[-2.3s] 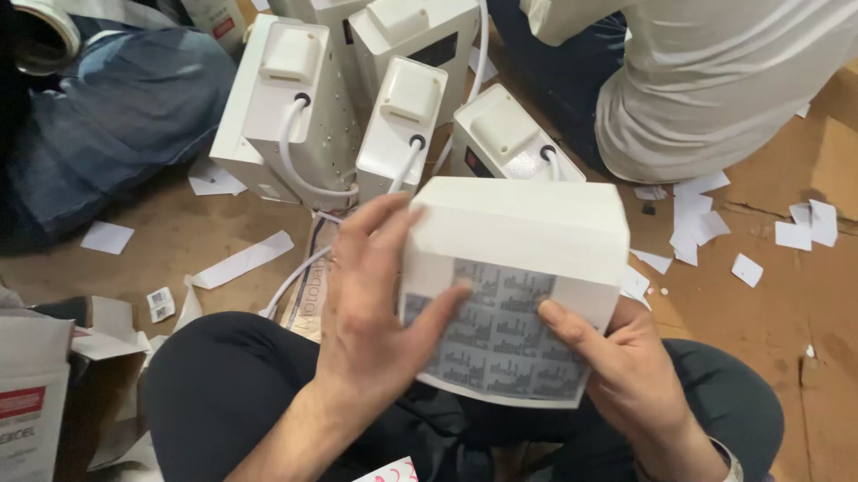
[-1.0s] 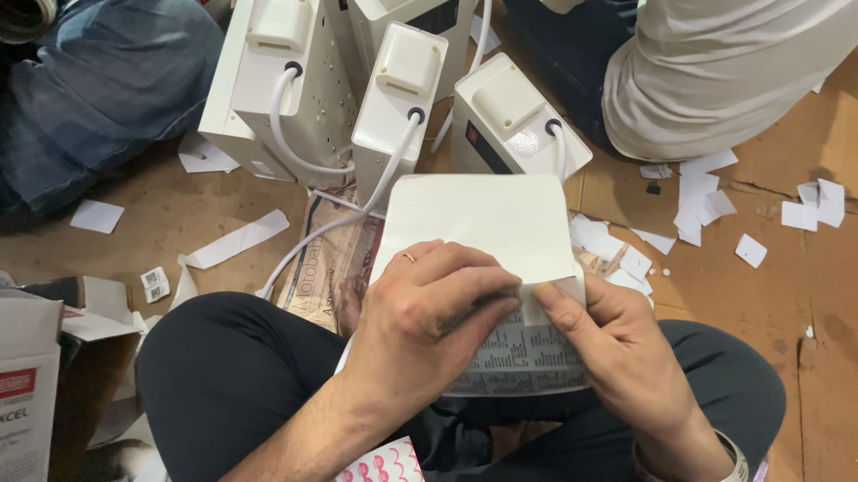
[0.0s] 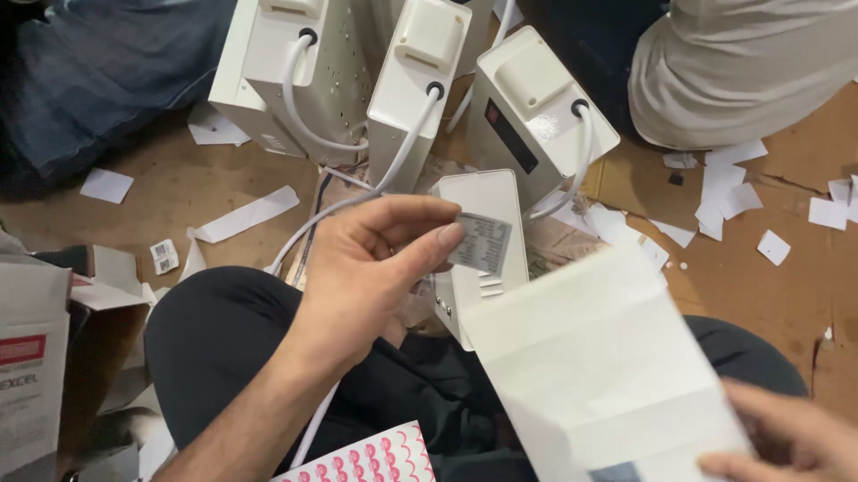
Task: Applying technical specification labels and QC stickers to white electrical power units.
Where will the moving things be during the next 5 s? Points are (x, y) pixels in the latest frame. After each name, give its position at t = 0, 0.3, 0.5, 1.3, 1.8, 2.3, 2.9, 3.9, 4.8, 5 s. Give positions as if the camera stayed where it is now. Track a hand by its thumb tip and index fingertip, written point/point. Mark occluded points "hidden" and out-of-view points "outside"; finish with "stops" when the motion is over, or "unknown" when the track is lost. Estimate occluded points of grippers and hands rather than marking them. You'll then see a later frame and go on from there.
sheet of specification labels: (603, 382) (580, 411) (577, 418) (562, 420) stops
silver specification label: (480, 242) (479, 229) (474, 222) (491, 208) (484, 208) (487, 215) (488, 216) (486, 222) stops
left hand: (447, 233)/(453, 215) (448, 234)/(455, 205) (457, 221)/(456, 188) (481, 190)/(455, 93) (468, 187)/(447, 100) (451, 171)/(441, 98) (459, 223)/(466, 166) (462, 225)/(469, 177) (456, 227)/(467, 207) (457, 227)/(468, 210)
right hand: (708, 441)/(685, 389) (738, 456)/(702, 421) (708, 456)/(694, 402) (520, 215)/(518, 192) (515, 233)/(517, 174) (516, 234)/(500, 216) (512, 232)/(502, 216) (513, 247)/(497, 223) stops

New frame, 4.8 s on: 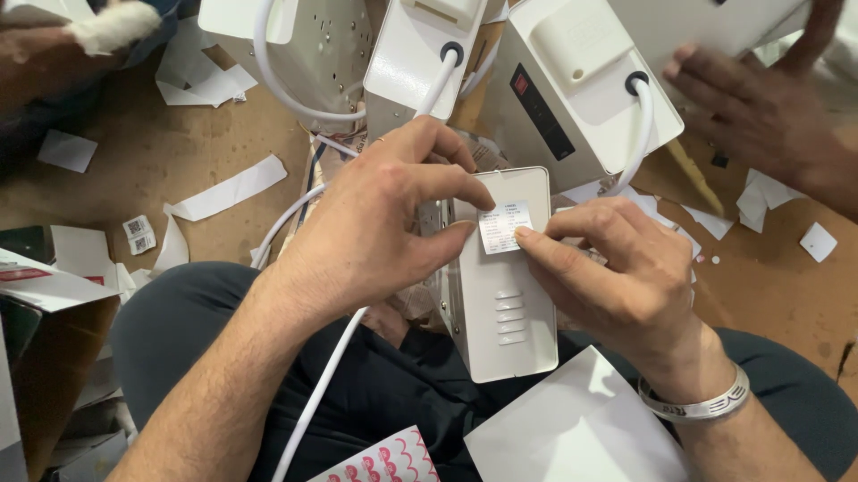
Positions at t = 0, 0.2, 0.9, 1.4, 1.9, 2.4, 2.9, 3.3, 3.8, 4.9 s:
silver specification label: (505, 228) (505, 228) (508, 229) (505, 231) (513, 214) (511, 225) (499, 219) (495, 220) (505, 280) (546, 149)
white power unit with cable: (503, 276) (503, 276) (508, 278) (505, 280) (515, 267) (515, 278) (502, 278) (497, 274) (469, 315) (498, 169)
left hand: (469, 229)/(483, 204) (470, 228)/(484, 207) (467, 246)/(511, 208) (467, 243)/(502, 216) (507, 212)/(491, 154) (499, 203)/(489, 174) (487, 240)/(482, 164) (457, 214)/(471, 157) (407, 300)/(423, 215) (119, 302)/(105, 276)
right hand: (535, 253)/(519, 228) (535, 253)/(518, 228) (543, 250)/(523, 225) (537, 269)/(529, 247) (540, 191)/(548, 148) (533, 206)/(528, 160) (513, 237)/(524, 152) (481, 276)/(506, 159) (477, 323)/(546, 195) (569, 86)/(563, 83)

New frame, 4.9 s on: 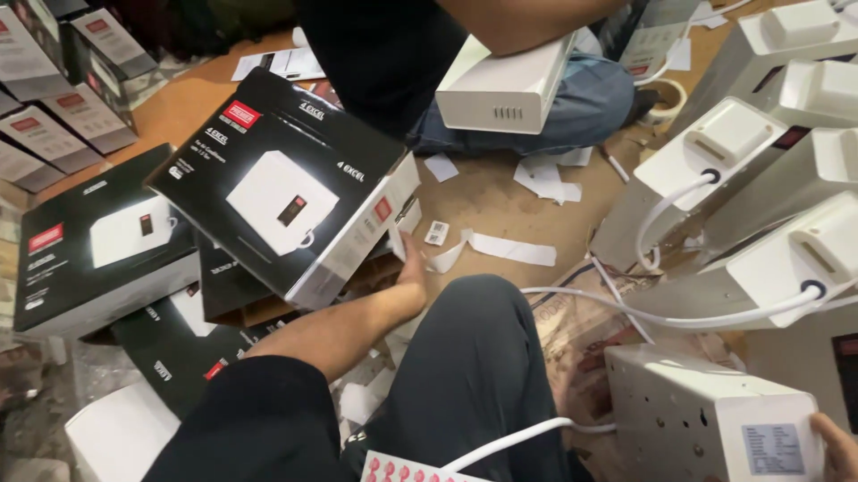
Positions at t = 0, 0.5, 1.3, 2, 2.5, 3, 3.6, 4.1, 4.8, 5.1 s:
silver specification label: (774, 449) (737, 440) (816, 473) hidden hidden hidden hidden hidden hidden hidden
white power unit with cable: (704, 422) (683, 418) (743, 462) outside (523, 205) (443, 219) (444, 216) (442, 218) (457, 218) (457, 218)
black printed product carton: (284, 187) (235, 204) (227, 158) (227, 158) (227, 158) (227, 158) (227, 158) (227, 158) hidden hidden
left hand: (396, 272)/(403, 252) (354, 286)/(374, 263) (424, 255)/(431, 251) outside (492, 263)/(488, 162) (449, 232)/(428, 190) (448, 228)/(423, 185) (445, 233)/(430, 178) (803, 295)/(813, 241) (772, 233)/(781, 177)
right hand: (850, 421)/(834, 411) (783, 430)/(773, 406) outside/(812, 435) unknown

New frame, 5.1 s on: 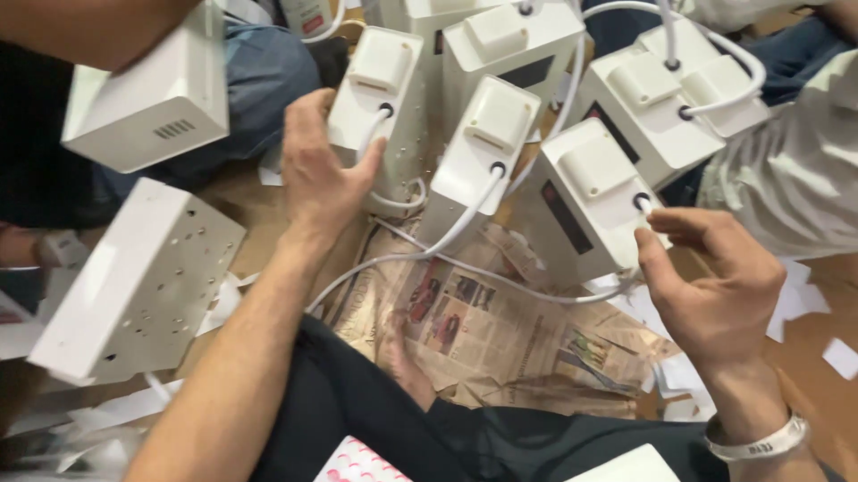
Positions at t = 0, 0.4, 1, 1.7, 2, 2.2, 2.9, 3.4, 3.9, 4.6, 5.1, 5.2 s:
white power unit with cable: (593, 201) (593, 201) (593, 201) (593, 201) (593, 201) (593, 201) (593, 201) (592, 182) (583, 189) (575, 182) (545, 217) (563, 229)
left hand: (377, 139)/(336, 92) (392, 160)/(351, 98) (396, 167)/(359, 106) (398, 184)/(345, 116) (400, 185)/(349, 118) (403, 185)/(353, 119) (398, 187)/(352, 120) (397, 185)/(352, 122) (400, 186)/(355, 124) (527, 326)/(546, 272) (514, 363)/(536, 324) (509, 367)/(529, 334)
right hand: (645, 228)/(656, 216) (600, 242)/(637, 196) (582, 243)/(634, 183) (573, 241)/(657, 170) (567, 247)/(624, 190) (572, 248)/(620, 194) (570, 250)/(610, 194) (566, 236)/(653, 193) (560, 241)/(628, 204) (571, 270)/(568, 256) (508, 175)/(537, 146) (531, 190)/(545, 158)

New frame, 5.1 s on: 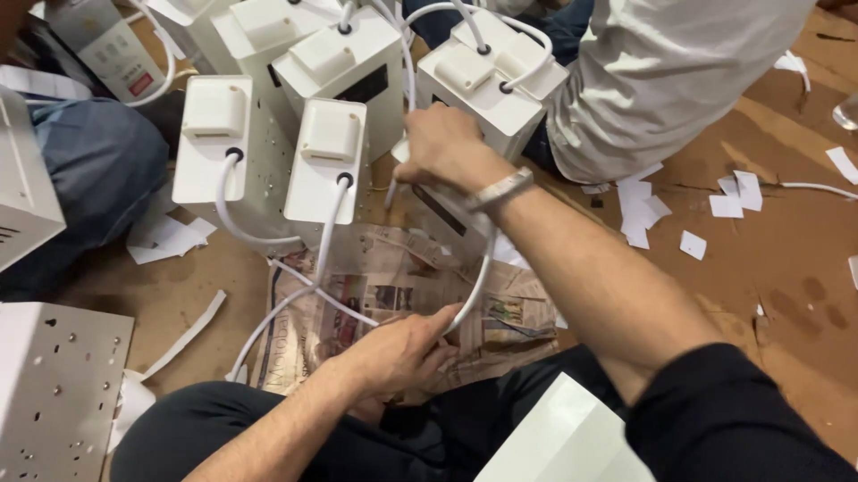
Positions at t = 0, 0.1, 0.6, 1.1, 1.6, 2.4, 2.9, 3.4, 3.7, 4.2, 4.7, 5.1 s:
white power unit with cable: (449, 208) (466, 214) (538, 260) (517, 277) (501, 273) (490, 259) (513, 273) (478, 256) (457, 274) (469, 291) (475, 277) (423, 295)
left hand: (452, 352)/(463, 309) (450, 356)/(461, 320) (430, 343)/(432, 338) (376, 352)/(386, 346) (431, 414)/(436, 408) (392, 351)/(399, 337) (391, 357)/(400, 347) (382, 378)/(393, 370) (379, 378)/(390, 368) (391, 341)/(384, 303) (400, 275)/(392, 233) (412, 296)/(355, 233)
right hand: (402, 178)/(421, 145) (425, 187)/(431, 154) (583, 311)/(572, 230) (565, 337)/(549, 242) (521, 313)/(523, 233) (521, 299)/(519, 229) (535, 298)/(536, 229) (510, 260)/(512, 194) (435, 265)/(440, 212) (485, 300)/(477, 226) (560, 198)/(545, 180) (474, 193)/(459, 218)

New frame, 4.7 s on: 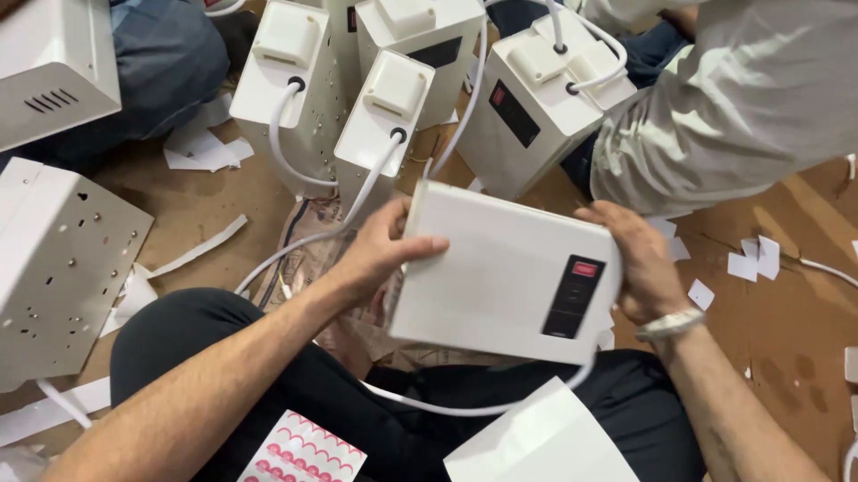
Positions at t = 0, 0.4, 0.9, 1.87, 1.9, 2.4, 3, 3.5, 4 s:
white power unit with cable: (507, 274) (445, 280) (480, 291) (456, 245) (455, 243) (504, 290) (488, 256) (471, 235) (477, 269)
sheet of pink QC stickers: (303, 453) (303, 453) (303, 453) (303, 453) (303, 453) (303, 453) (303, 453) (388, 351) (412, 308)
left hand: (444, 251)/(437, 210) (452, 274)/(407, 200) (492, 274)/(470, 215) (452, 215)/(421, 171) (450, 216)/(419, 171) (494, 275)/(496, 210) (467, 235)/(455, 181) (456, 239)/(444, 183) (451, 239)/(446, 173)
right hand: (613, 219)/(597, 200) (514, 197)/(492, 218) (489, 194)/(476, 206) (490, 217)/(499, 185) (489, 217)/(499, 186) (520, 217)/(495, 218) (380, 395)/(372, 361) (455, 303)/(449, 295) (445, 247)/(452, 231)

